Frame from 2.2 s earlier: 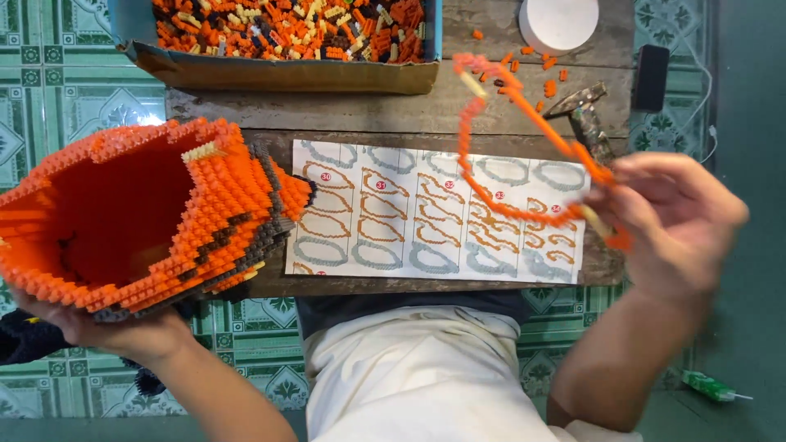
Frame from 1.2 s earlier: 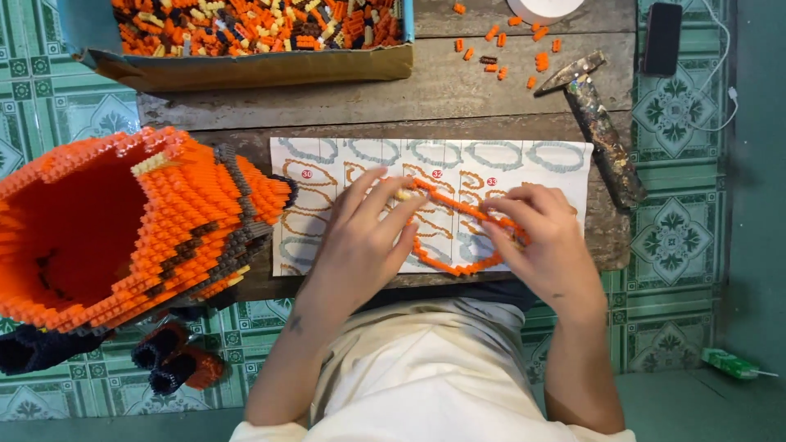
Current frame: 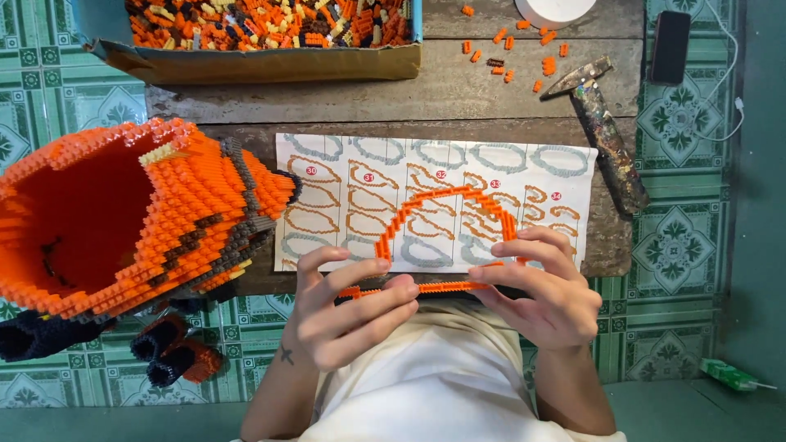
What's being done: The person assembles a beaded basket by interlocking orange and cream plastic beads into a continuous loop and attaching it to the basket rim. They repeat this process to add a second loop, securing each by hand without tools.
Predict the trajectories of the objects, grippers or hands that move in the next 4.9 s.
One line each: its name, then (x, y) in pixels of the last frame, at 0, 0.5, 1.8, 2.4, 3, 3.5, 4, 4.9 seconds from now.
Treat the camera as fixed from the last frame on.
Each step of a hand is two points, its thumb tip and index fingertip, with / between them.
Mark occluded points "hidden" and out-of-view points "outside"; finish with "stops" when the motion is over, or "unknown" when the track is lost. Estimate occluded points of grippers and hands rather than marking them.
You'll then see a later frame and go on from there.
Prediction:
orange and cream bead loop: (445, 252) (419, 243) (418, 231) (424, 230) (438, 229) (437, 228) stops
left hand: (413, 284)/(417, 310) (399, 280)/(398, 288) (381, 258)/(377, 252) (384, 258)/(382, 253) (401, 263)/(401, 258) (399, 263)/(399, 258) (397, 261)/(400, 257) (411, 261)/(423, 256)
right hand: (474, 276)/(495, 265) (456, 259)/(458, 236) (456, 250)/(454, 234) (458, 245)/(457, 234) (475, 242)/(475, 231) (475, 242)/(473, 228) (472, 247)/(470, 233) (436, 247)/(441, 240)

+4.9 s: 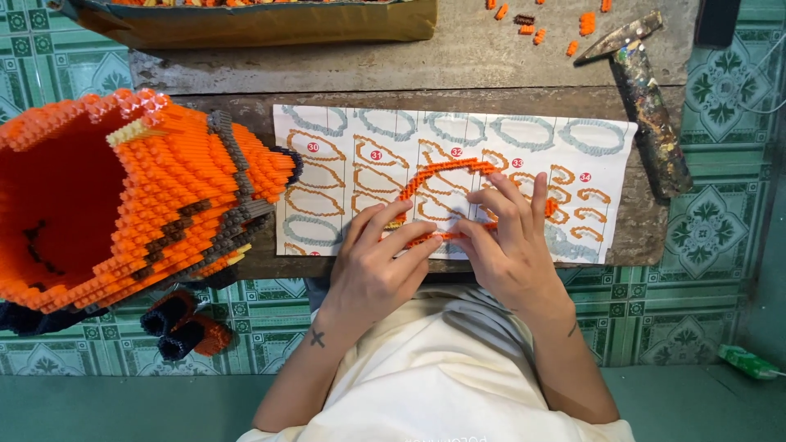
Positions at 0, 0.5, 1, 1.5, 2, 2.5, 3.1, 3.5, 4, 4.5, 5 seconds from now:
orange and cream bead loop: (452, 206) (453, 203) (453, 223) (444, 213) (435, 206) (428, 212) (446, 210) (450, 212) (453, 222) (446, 219) (442, 219)
short orange bead strip: hidden hidden hidden hidden hidden (417, 187) (484, 126) (497, 135) (469, 167) (436, 193) (432, 192)
left hand: (427, 245)/(440, 240) (431, 241)/(439, 235) (457, 238)/(459, 231) (427, 204)/(429, 189) (415, 193)/(415, 178) (400, 184)/(404, 184) (409, 197)/(413, 173) (404, 223)/(409, 192) (428, 238)/(425, 199) (421, 232)/(423, 197) (420, 231)/(424, 195)
right hand: (453, 230)/(459, 223) (445, 228)/(446, 225) (471, 236)/(469, 226) (463, 204)/(450, 187) (449, 187)/(441, 179) (429, 190)/(422, 187) (489, 138)/(485, 121) (516, 156)/(505, 147) (487, 163)/(476, 161) (460, 190)/(447, 182) (452, 192)/(438, 184)

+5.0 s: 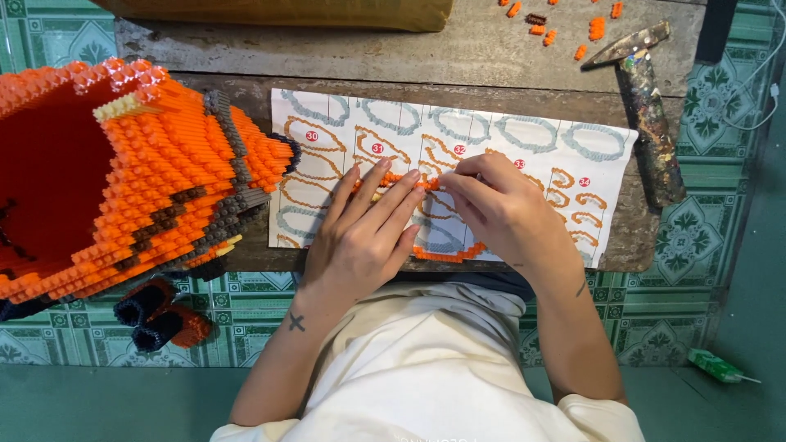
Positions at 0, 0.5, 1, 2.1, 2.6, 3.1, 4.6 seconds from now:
orange and cream bead loop: (442, 211) (444, 213) (443, 212) (459, 222) (460, 222) (461, 220) (454, 211)
left hand: (419, 223)/(425, 186) (419, 223)/(425, 188) (419, 222)/(425, 186) (456, 220)/(464, 179) (456, 222)/(463, 179) (455, 221)/(464, 176) (359, 216)/(375, 200)
right hand: (454, 184)/(441, 175) (457, 186)/(444, 177) (456, 190)/(440, 177) (479, 203)/(474, 197) (480, 201)/(474, 195) (476, 200)/(473, 196) (532, 212)/(540, 194)

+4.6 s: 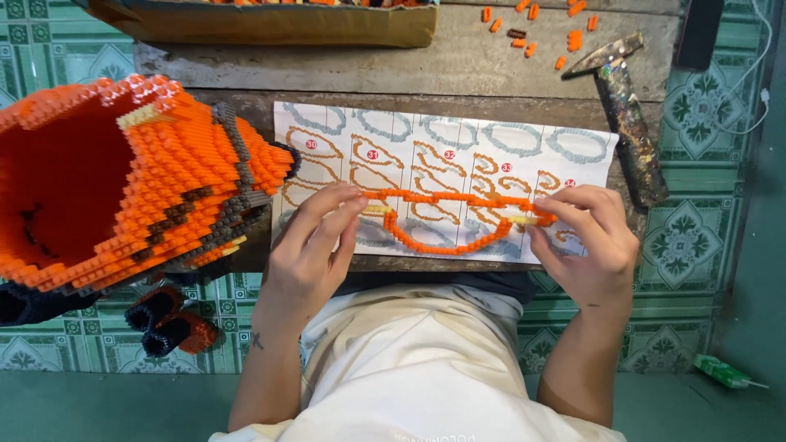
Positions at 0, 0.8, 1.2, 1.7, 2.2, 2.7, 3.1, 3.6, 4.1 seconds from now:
large hollow orange bead basket: (128, 184) (119, 180) (108, 168) (116, 190) (167, 211) (143, 196) (153, 192) (206, 193) (187, 188)
orange and cream bead loop: (451, 216) (515, 205) (520, 208) (528, 215) (530, 211) (534, 200) (535, 197) (569, 187) (563, 186)
left hand: (359, 221)/(372, 205) (184, 256)/(116, 239) (159, 254)/(88, 256) (161, 293)/(111, 292) (203, 297)/(159, 291) (181, 283)/(132, 273) (185, 283)/(145, 264) (233, 294)/(213, 272) (217, 292)/(204, 271)
right hand: (529, 217)/(535, 198) (597, 238)/(611, 207) (609, 244)/(616, 213) (627, 243)/(630, 215) (630, 245)/(634, 219) (625, 243)/(631, 211) (625, 242)/(634, 211) (657, 252)/(675, 219) (656, 248)/(674, 218)

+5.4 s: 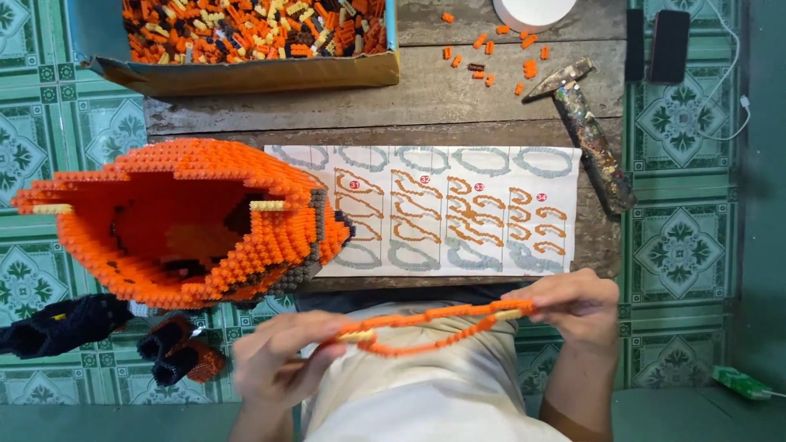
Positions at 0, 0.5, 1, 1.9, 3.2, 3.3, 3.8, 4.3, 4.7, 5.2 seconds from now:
large hollow orange bead basket: (190, 223) (190, 223) (190, 223) (190, 223) (190, 223) (190, 223) (190, 223) (186, 231) (178, 238) (291, 212)
orange and cream bead loop: (432, 327) (389, 332) (380, 317) (383, 321) (248, 328) (207, 299) (150, 223) (165, 219) (157, 224) (286, 194)
left hand: (347, 345)/(333, 325) (290, 358)/(280, 332) (284, 337)/(267, 311) (295, 338)/(279, 312) (76, 362)/(62, 324) (23, 324)/(5, 297) outside (30, 217)/(22, 198) (6, 229)/(75, 168) (110, 210)/(162, 141)
right hand: (534, 321)/(538, 302) (503, 321)/(510, 309) (492, 305)/(496, 284) (476, 311)/(486, 284) (396, 302)/(412, 271) (363, 278)/(374, 246) (307, 223)/(304, 186) (296, 217)/(290, 202) (293, 216)/(296, 201) (446, 178)/(472, 155)

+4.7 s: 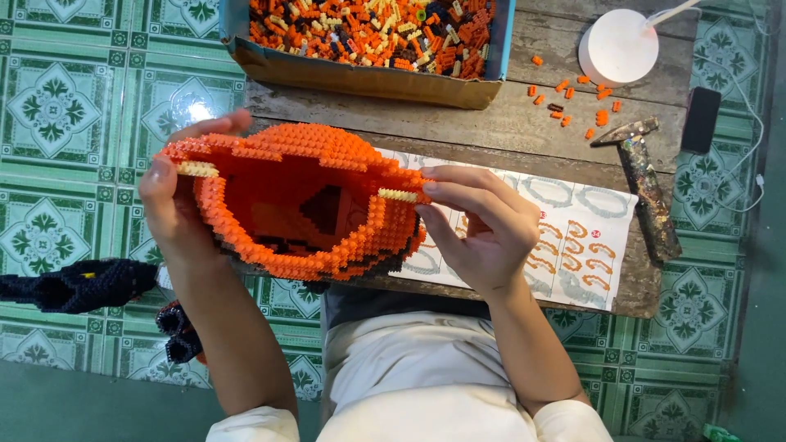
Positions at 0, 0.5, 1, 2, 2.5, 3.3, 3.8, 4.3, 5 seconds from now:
large hollow orange bead basket: (305, 206) (415, 202) (525, 230) (525, 230) (531, 227) stops
orange and cream bead loop: (297, 189) (425, 184) (543, 216) (541, 216) (545, 211) stops
left hand: (169, 167)/(225, 128) (296, 165)/(339, 118) (406, 179)/(477, 162) (430, 198)/(429, 170) (440, 183)/(484, 157) (446, 176)/(486, 159) (463, 178)/(493, 161) (445, 186)/(496, 166) (444, 170)/(493, 158)
right hand: (417, 205)/(427, 193) (554, 198)/(579, 183) (645, 231)/(672, 213) (651, 236)/(679, 217) (663, 235)/(674, 218) (646, 240)/(677, 221) (640, 241)/(675, 219) stops

